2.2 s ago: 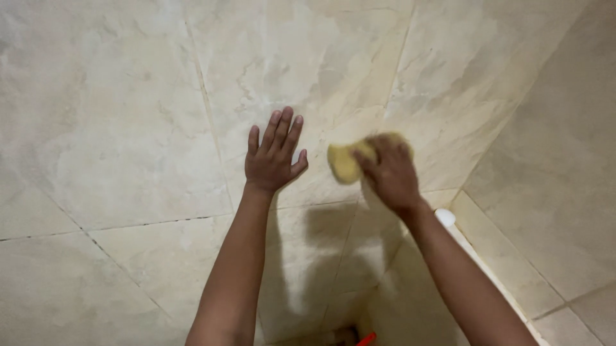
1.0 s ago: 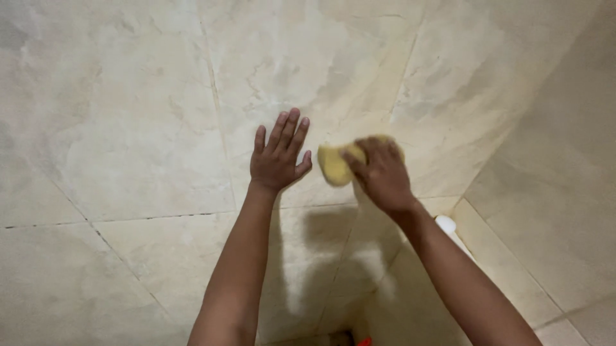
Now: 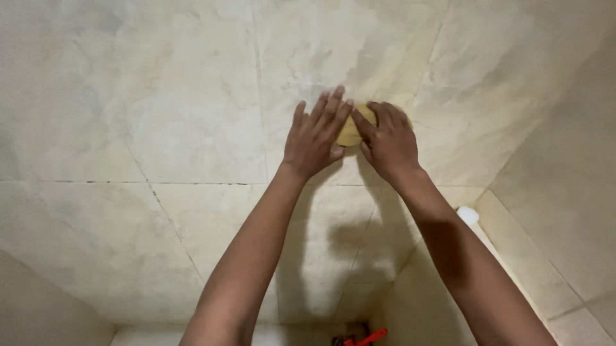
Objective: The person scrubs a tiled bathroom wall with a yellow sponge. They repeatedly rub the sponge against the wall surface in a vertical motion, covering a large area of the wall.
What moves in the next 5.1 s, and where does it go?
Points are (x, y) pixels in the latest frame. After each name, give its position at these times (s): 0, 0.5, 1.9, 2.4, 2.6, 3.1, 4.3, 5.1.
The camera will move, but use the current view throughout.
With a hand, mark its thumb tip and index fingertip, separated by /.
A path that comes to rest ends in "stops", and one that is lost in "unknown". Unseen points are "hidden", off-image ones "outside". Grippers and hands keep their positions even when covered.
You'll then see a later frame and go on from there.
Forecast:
yellow sponge: (369, 124) (311, 79) (301, 91) (306, 133) (305, 156) (353, 151) (354, 167) (343, 110)
left hand: (339, 151)/(346, 98) (293, 98)/(290, 61) (285, 100)/(286, 73) (292, 147)/(291, 125) (291, 166)/(291, 148) (334, 163)/(341, 133) (338, 179)/(343, 161) (324, 126)/(327, 98)
right hand: (364, 140)/(354, 109) (323, 96)/(314, 64) (319, 111)/(309, 76) (315, 147)/(308, 126) (315, 170)/(308, 151) (367, 167)/(365, 134) (363, 181)/(359, 161) (353, 126)/(346, 96)

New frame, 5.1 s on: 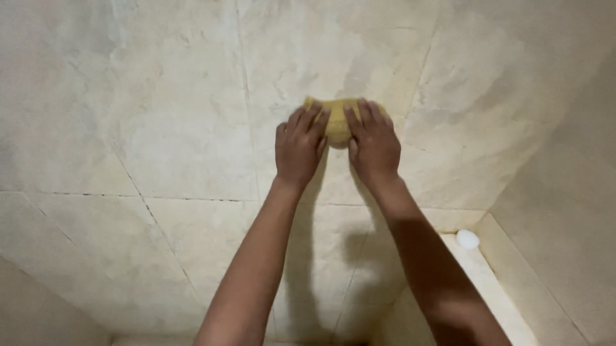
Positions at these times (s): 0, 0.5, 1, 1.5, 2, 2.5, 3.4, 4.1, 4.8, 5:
yellow sponge: (343, 120) (342, 167) (340, 135) (324, 130) (319, 162) (327, 193) (379, 154) (378, 136) (370, 193) (370, 173)
left hand: (323, 136)/(327, 108) (325, 181)/(327, 159) (321, 149)/(323, 124) (308, 144)/(310, 123) (305, 174)/(306, 156) (313, 208)/(313, 184) (360, 174)/(365, 138) (360, 153)/(365, 128) (354, 207)/(357, 184) (349, 187)/(355, 161)
right hand: (353, 137)/(347, 106) (349, 184)/(345, 158) (355, 152)/(349, 122) (335, 147)/(329, 124) (332, 174)/(324, 157) (341, 207)/(333, 182) (386, 178)/(391, 139) (383, 156)/(384, 126) (380, 209)/(377, 182) (380, 193)/(381, 160)

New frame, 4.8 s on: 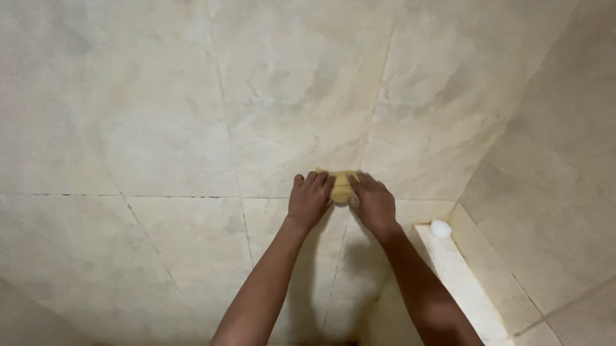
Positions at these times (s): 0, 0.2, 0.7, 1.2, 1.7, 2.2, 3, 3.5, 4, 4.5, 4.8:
yellow sponge: (343, 185) (342, 166) (342, 122) (329, 143) (321, 178) (296, 176) (275, 114) (270, 126) (266, 168) (259, 194) (226, 126)
left hand: (329, 199)/(331, 177) (323, 179)/(328, 155) (324, 132)/(327, 112) (313, 155)/(316, 138) (306, 190)/(308, 173) (286, 193)/(284, 164) (258, 136)/(261, 103) (255, 137)/(257, 119) (250, 176)/(254, 160) (245, 211)/(246, 182) (204, 142)/(206, 110)
right hand: (352, 200)/(350, 175) (352, 184)/(352, 153) (349, 142)/(350, 109) (335, 156)/(334, 136) (327, 189)/(323, 170) (311, 191)/(305, 164) (289, 134)/(281, 100) (280, 143)/(275, 119) (275, 180)/(272, 162) (273, 211)/(267, 181) (258, 150)/(233, 116)

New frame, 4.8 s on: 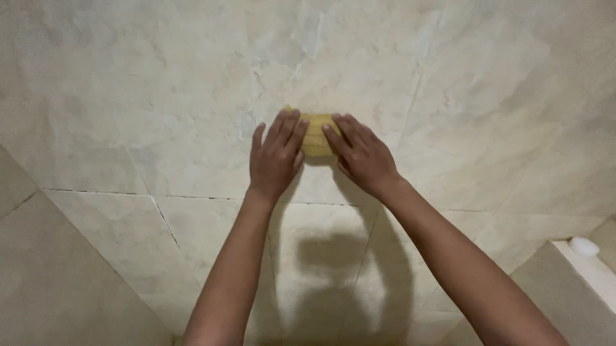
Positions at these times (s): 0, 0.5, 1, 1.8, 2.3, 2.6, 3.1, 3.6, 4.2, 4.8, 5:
yellow sponge: (318, 134) (309, 147) (300, 196) (342, 119) (357, 177) (351, 196) (331, 185) (300, 145) (299, 201) (335, 152) (356, 126)
left hand: (299, 148)/(304, 120) (294, 158)/(296, 136) (285, 206)/(286, 187) (322, 140)/(326, 106) (338, 187)/(343, 168) (333, 204)/(338, 189) (316, 197)/(318, 170) (283, 157)/(283, 133) (285, 211)/(285, 192) (317, 170)/(319, 137) (339, 148)/(342, 114)
right hand: (343, 155)/(325, 125) (322, 168)/(313, 143) (315, 211)/(301, 191) (363, 139)/(351, 106) (368, 191)/(365, 173) (362, 209)/(357, 193) (349, 203)/(340, 175) (318, 164)/(305, 137) (314, 217)/(303, 197) (357, 168)/(345, 135) (378, 144)/(369, 111)

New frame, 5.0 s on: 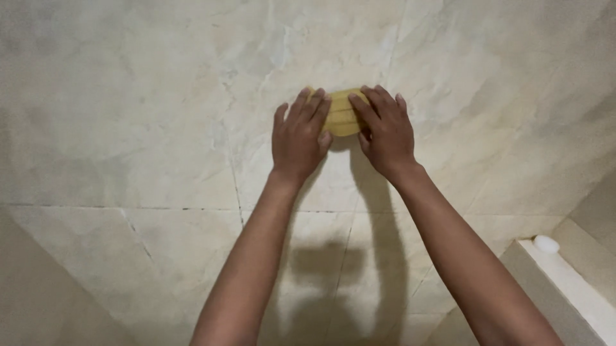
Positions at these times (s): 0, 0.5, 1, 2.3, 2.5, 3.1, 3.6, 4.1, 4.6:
yellow sponge: (342, 111) (350, 171) (341, 215) (321, 196) (319, 225) (344, 134) (344, 175) (336, 236) (297, 143)
left hand: (325, 134)/(327, 99) (332, 182)/(337, 163) (325, 227)/(328, 207) (305, 208)/(308, 187) (305, 241)/(306, 215) (326, 155)/(330, 119) (327, 187)/(332, 168) (319, 248)/(325, 226) (279, 163)/(281, 133)
right hand: (363, 130)/(353, 96) (363, 184)/(357, 166) (357, 223)/(346, 206) (336, 212)/(325, 192) (335, 236)/(323, 215) (365, 153)/(353, 122) (359, 190)/(351, 172) (357, 246)/(343, 227) (321, 164)/(306, 134)

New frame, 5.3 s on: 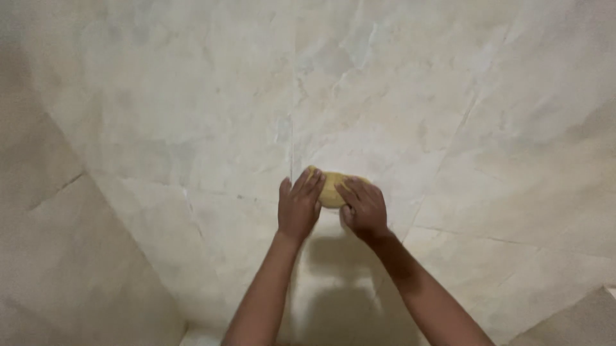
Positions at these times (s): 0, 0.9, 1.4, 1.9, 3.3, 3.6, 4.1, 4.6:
yellow sponge: (334, 188) (326, 117) (323, 159) (319, 208) (363, 207) (366, 200) (418, 116) (410, 157)
left hand: (318, 196)/(324, 174) (307, 132)/(313, 100) (307, 168)/(312, 146) (301, 216)/(305, 192) (342, 218)/(351, 196) (346, 215)/(353, 184) (389, 136)/(411, 97) (386, 164)/(403, 145)
right hand: (348, 203)/(338, 185) (342, 135)/(332, 110) (342, 180)/(332, 159) (338, 222)/(323, 203) (379, 226)/(370, 207) (384, 214)/(373, 189) (433, 143)/(427, 108) (425, 174)/(418, 158)

